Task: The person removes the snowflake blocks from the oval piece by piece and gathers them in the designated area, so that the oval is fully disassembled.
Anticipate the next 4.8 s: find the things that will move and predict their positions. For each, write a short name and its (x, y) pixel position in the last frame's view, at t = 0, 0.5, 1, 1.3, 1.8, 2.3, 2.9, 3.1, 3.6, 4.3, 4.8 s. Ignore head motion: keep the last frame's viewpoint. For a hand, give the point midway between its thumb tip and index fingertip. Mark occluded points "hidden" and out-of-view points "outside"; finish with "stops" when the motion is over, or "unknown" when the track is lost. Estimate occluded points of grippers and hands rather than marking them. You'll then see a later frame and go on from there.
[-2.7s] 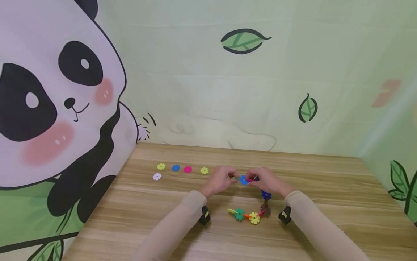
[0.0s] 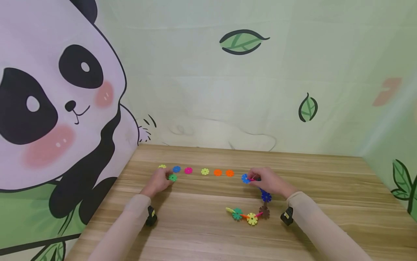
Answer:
light blue snowflake block: (246, 178) (245, 177) (244, 178) (244, 178) (242, 178) (241, 179) (239, 180) (238, 179) (235, 181) (234, 181) (232, 179)
pink snowflake block: (252, 179) (251, 178) (251, 178) (251, 178) (249, 179) (248, 179) (246, 181) (244, 180) (242, 180) stops
left hand: (174, 174) (185, 168) (203, 168) (213, 168) (229, 172) (235, 175) (233, 175) stops

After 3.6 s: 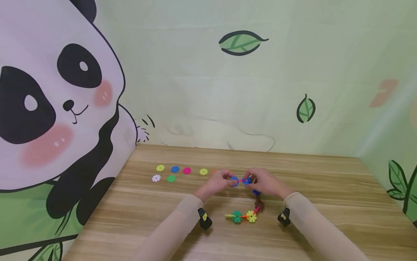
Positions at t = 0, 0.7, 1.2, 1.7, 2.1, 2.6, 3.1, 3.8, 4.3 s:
light blue snowflake block: (234, 181) (232, 181) (231, 180) (223, 179) (208, 177) (194, 179) (185, 180) (185, 179) hidden
left hand: (233, 177) (231, 177) (230, 175) (222, 173) (209, 173) (195, 174) (186, 177) (186, 174) (197, 168)

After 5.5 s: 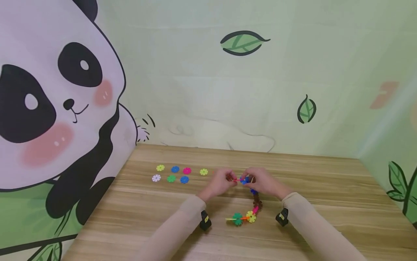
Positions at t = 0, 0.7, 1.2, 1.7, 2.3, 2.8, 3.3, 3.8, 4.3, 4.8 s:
pink snowflake block: (237, 180) (236, 179) (234, 179) (235, 179) (235, 179) (235, 177) (234, 176) (230, 173) (217, 170) (204, 172)
left hand: (232, 178) (232, 177) (231, 177) (232, 177) (233, 177) (233, 175) (232, 174) (229, 171) (216, 167) (204, 170)

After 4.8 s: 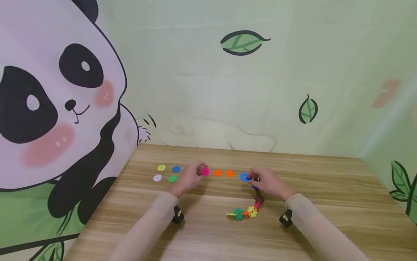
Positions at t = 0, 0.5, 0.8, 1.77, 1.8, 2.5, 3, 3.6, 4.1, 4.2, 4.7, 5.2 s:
pink snowflake block: (205, 172) (203, 180) (203, 182) hidden hidden (202, 182) stops
light blue snowflake block: (244, 177) (244, 178) (244, 178) (241, 178) (241, 178) (240, 179) (239, 179) (235, 181) (234, 183) (234, 183) (234, 184) (228, 182)
dark blue snowflake block: (250, 179) (251, 179) (250, 179) (248, 180) (248, 180) (246, 180) (245, 180) (243, 181) stops
left hand: (205, 170) (203, 177) (202, 179) (213, 170) (214, 171) (232, 173) (233, 174) (230, 175) (231, 177) (232, 178) (231, 179) (226, 177)

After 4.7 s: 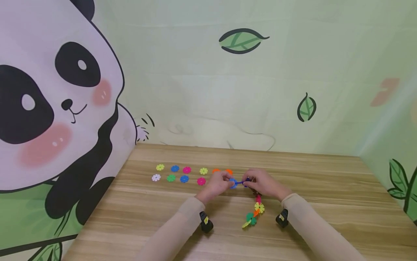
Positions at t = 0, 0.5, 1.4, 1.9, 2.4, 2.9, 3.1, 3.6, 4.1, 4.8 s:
light blue snowflake block: (233, 183) (227, 181) (212, 174) (214, 179) (216, 183) (215, 181) (215, 182) hidden hidden hidden
left hand: (230, 178) (225, 176) (212, 171) (213, 177) (214, 180) (213, 178) (213, 178) (220, 177) (231, 179) (233, 179)

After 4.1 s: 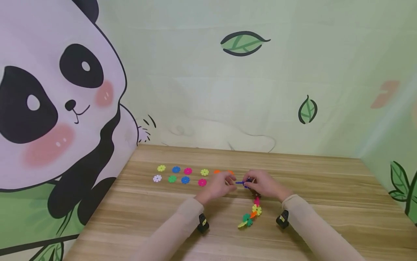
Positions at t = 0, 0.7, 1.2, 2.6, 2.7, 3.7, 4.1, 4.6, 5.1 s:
dark blue snowflake block: (239, 183) (239, 182) (237, 182) (235, 182) (235, 182) (217, 169) (218, 171) (223, 176) (227, 182)
left hand: (232, 180) (234, 180) (233, 179) (233, 179) (233, 179) (217, 166) (216, 168) (220, 174) (225, 180)

